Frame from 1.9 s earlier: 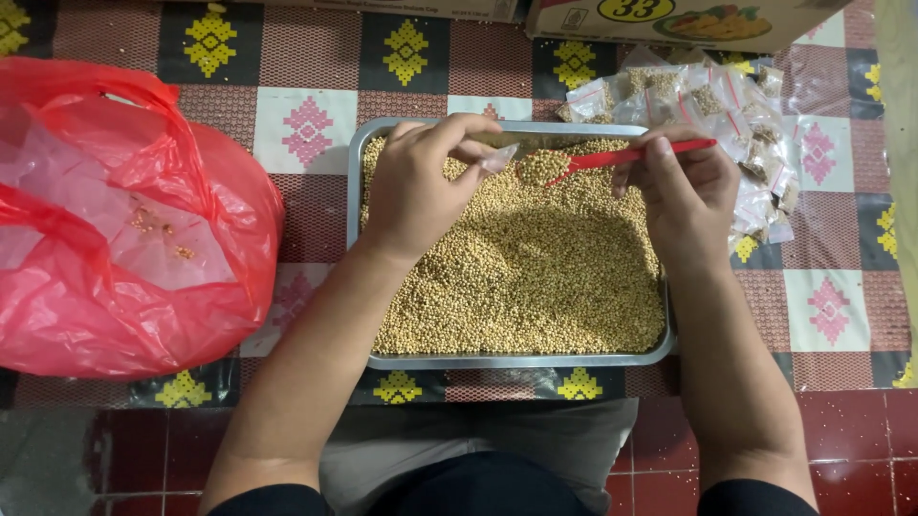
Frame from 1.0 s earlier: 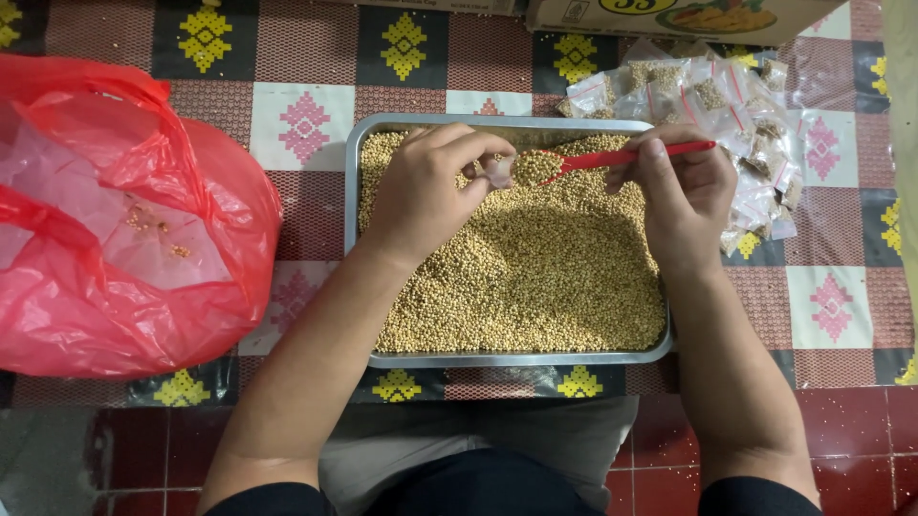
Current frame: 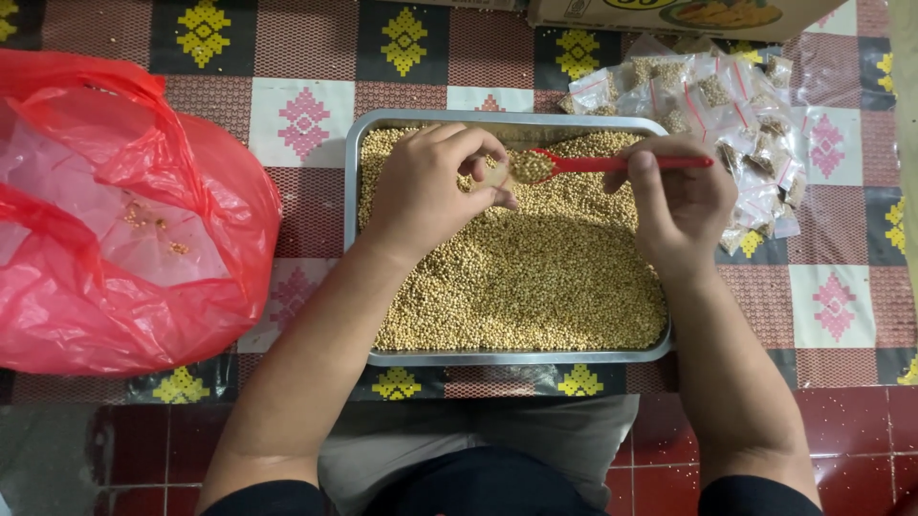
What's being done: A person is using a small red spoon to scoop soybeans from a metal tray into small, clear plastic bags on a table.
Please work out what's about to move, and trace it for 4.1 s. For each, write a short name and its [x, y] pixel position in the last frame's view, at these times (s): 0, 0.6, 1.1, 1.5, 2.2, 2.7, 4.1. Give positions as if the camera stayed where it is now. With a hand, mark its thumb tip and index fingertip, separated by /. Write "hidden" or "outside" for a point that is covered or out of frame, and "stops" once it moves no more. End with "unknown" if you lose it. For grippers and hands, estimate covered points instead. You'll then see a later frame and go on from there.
small red plastic spoon: [608, 163] [622, 162] [577, 181] [615, 158] [590, 188] [608, 180] [632, 175]
small clear zip bag: [493, 173] [500, 169] [499, 170] [499, 173] [505, 179] [502, 177] [511, 179]
right hand: [644, 155]/[634, 158] [656, 169]/[649, 162] [597, 169]/[589, 168] [658, 144]/[645, 148] [606, 187]/[611, 181] [629, 177]/[629, 178] [656, 177]/[650, 168]

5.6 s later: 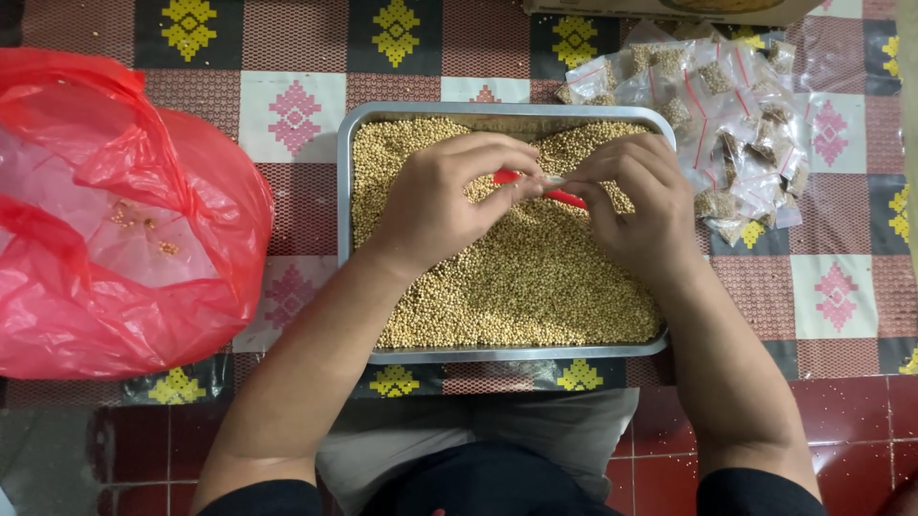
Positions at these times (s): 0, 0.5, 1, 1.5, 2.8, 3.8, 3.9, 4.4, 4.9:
small red plastic spoon: [552, 193] [552, 193] [552, 193] [552, 193] [552, 193] [552, 193] [552, 193] [552, 193] [519, 204]
left hand: [545, 198]/[539, 178] [537, 185]/[530, 182] [544, 203]/[540, 201] [536, 194]/[534, 194] [550, 207]/[553, 195] [512, 149]/[501, 74] [453, 187]/[435, 135] [136, 251]/[108, 211] [179, 222]/[161, 211]
right hand: [578, 181]/[582, 179] [560, 190]/[574, 184] [560, 203]/[566, 194] [568, 193]/[571, 188] [573, 187]/[582, 184] [626, 150]/[626, 162] [582, 177]/[593, 188] [564, 207]/[565, 189] [565, 201]/[566, 190]

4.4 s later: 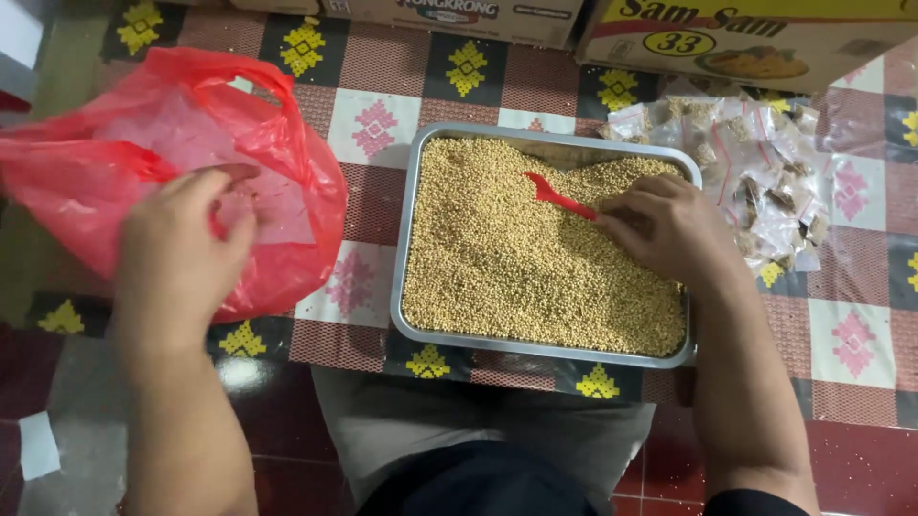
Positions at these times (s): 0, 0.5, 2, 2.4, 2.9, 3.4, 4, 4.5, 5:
small red plastic spoon: [571, 205] [566, 205] [606, 194] [610, 189] [652, 164] [636, 185] [612, 185] [660, 175] [662, 176]
small clear zip bag: hidden hidden [557, 155] [556, 161] [547, 179] [549, 185] [546, 180] [551, 188] [553, 193]
left hand: [253, 210]/[243, 176] [282, 196]/[271, 186] [559, 152]/[564, 149] [550, 158]/[560, 133] [552, 182]/[564, 171] [554, 197]/[563, 173] [558, 191]/[559, 172] [553, 200]/[560, 177] [554, 202]/[561, 183]
right hand: [600, 224]/[602, 209] [602, 219]/[603, 209] [637, 186]/[629, 184] [654, 172]/[641, 177] [710, 155]/[692, 159] [681, 188]/[684, 185] [648, 171]/[645, 172] [717, 154]/[702, 162] [718, 167]/[700, 174]

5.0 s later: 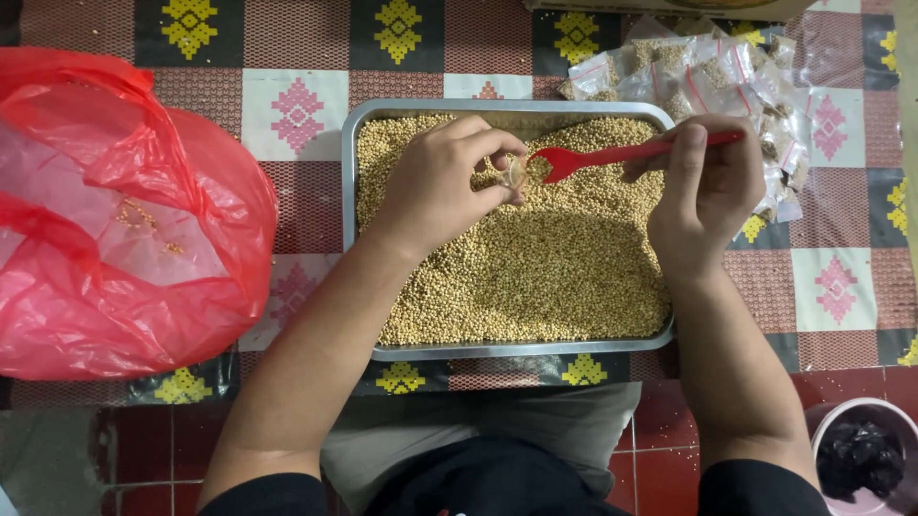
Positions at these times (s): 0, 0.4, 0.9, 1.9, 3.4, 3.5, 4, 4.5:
small red plastic spoon: [634, 151] [652, 139] [561, 171] [575, 168] stops
small clear zip bag: [512, 173] [512, 165] [527, 153] [547, 188] [551, 199] [551, 201] [561, 183] [561, 187]
left hand: [515, 184]/[520, 161] [526, 183]/[520, 157] [532, 165]/[538, 133] [540, 204]/[551, 189] [547, 200]/[548, 199] [546, 204]/[546, 201] [551, 187]/[546, 180] [550, 192]/[547, 188]
right hand: [696, 131]/[675, 139] [707, 133]/[692, 134] [569, 179]/[576, 161] [564, 197]/[573, 188] [565, 204]/[573, 194] [565, 205]/[571, 195] [576, 188]/[581, 185] [566, 193]/[577, 186]

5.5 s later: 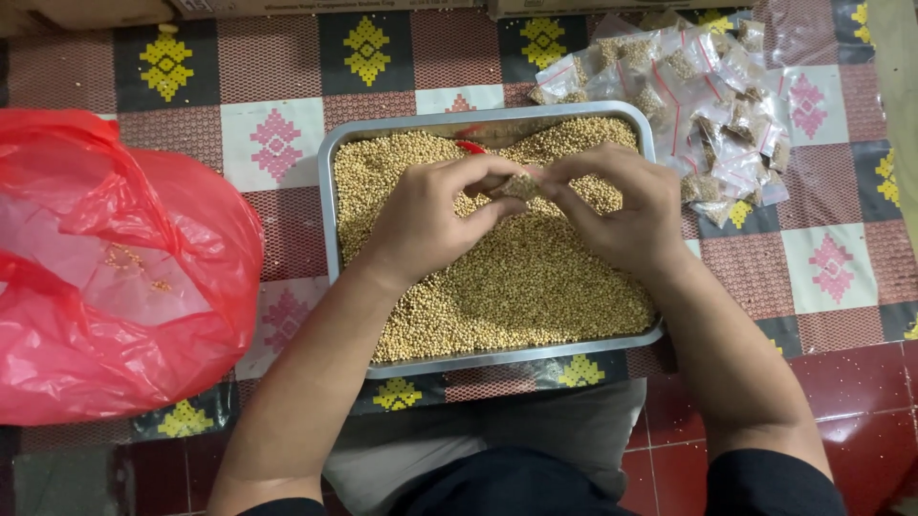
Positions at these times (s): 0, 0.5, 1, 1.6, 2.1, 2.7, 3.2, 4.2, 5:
small red plastic spoon: [516, 175] [516, 175] [516, 175] [516, 175] [516, 175] [516, 175] [536, 183] [587, 152] [539, 171]
small clear zip bag: [525, 185] [574, 101] [624, 61] stops
small clear zip bag: hidden hidden hidden hidden hidden hidden [62, 288] [513, 140] [474, 147]
left hand: [525, 204]/[536, 185] [516, 184]/[506, 121] [494, 149]/[485, 98] [72, 270]/[78, 288] [198, 261]/[170, 264] [210, 268]/[206, 277] [76, 286]/[55, 280] [519, 151]/[519, 146] [488, 152]/[489, 145]
right hand: [547, 187]/[557, 168] [584, 147]/[587, 122] [598, 136]/[612, 110] [560, 171]/[568, 163] [559, 163]/[562, 154] [557, 167]/[563, 159] [557, 164]/[561, 152] [587, 146]/[575, 142] [583, 145]/[565, 154]

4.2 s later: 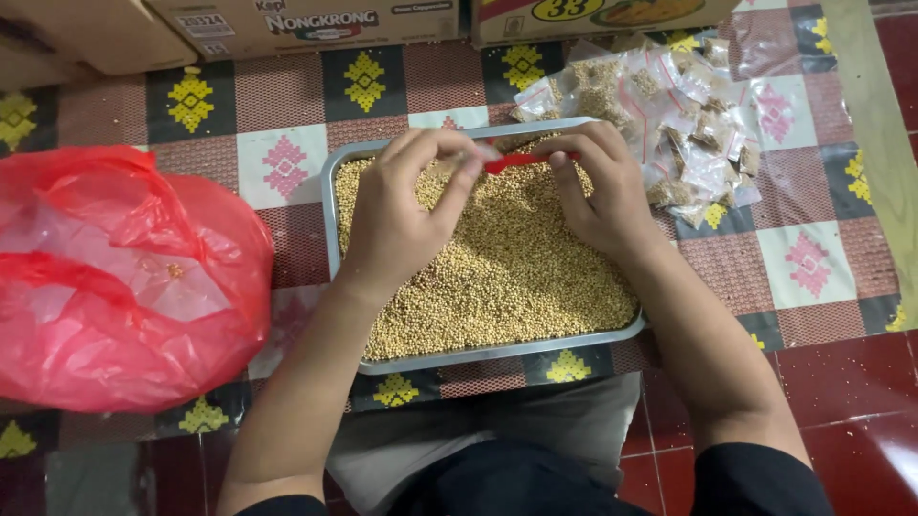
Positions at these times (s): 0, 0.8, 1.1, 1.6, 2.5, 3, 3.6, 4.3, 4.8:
small red plastic spoon: [534, 158] [512, 179] [517, 173] [541, 151] [530, 177] [514, 175] [557, 146] [556, 161] [499, 187]
small clear zip bag: [483, 152] [455, 160] [457, 171] [456, 183] [464, 182] [458, 169] [463, 182] [466, 184] [469, 191]
left hand: [489, 161]/[490, 157] [467, 164]/[469, 158] [466, 168]/[463, 170] [457, 180]/[467, 166] [481, 196]/[472, 167] [478, 174]/[465, 156] [482, 200]/[475, 171] [470, 192]/[472, 174] [498, 207]/[483, 176]
right hand: [556, 155]/[544, 152] [557, 155]/[542, 164] [576, 138]/[556, 151] [610, 125]/[586, 137] [588, 186]/[581, 179] [555, 155]/[545, 157] [627, 120]/[603, 134] [630, 158]/[606, 148] [520, 186]/[522, 175]

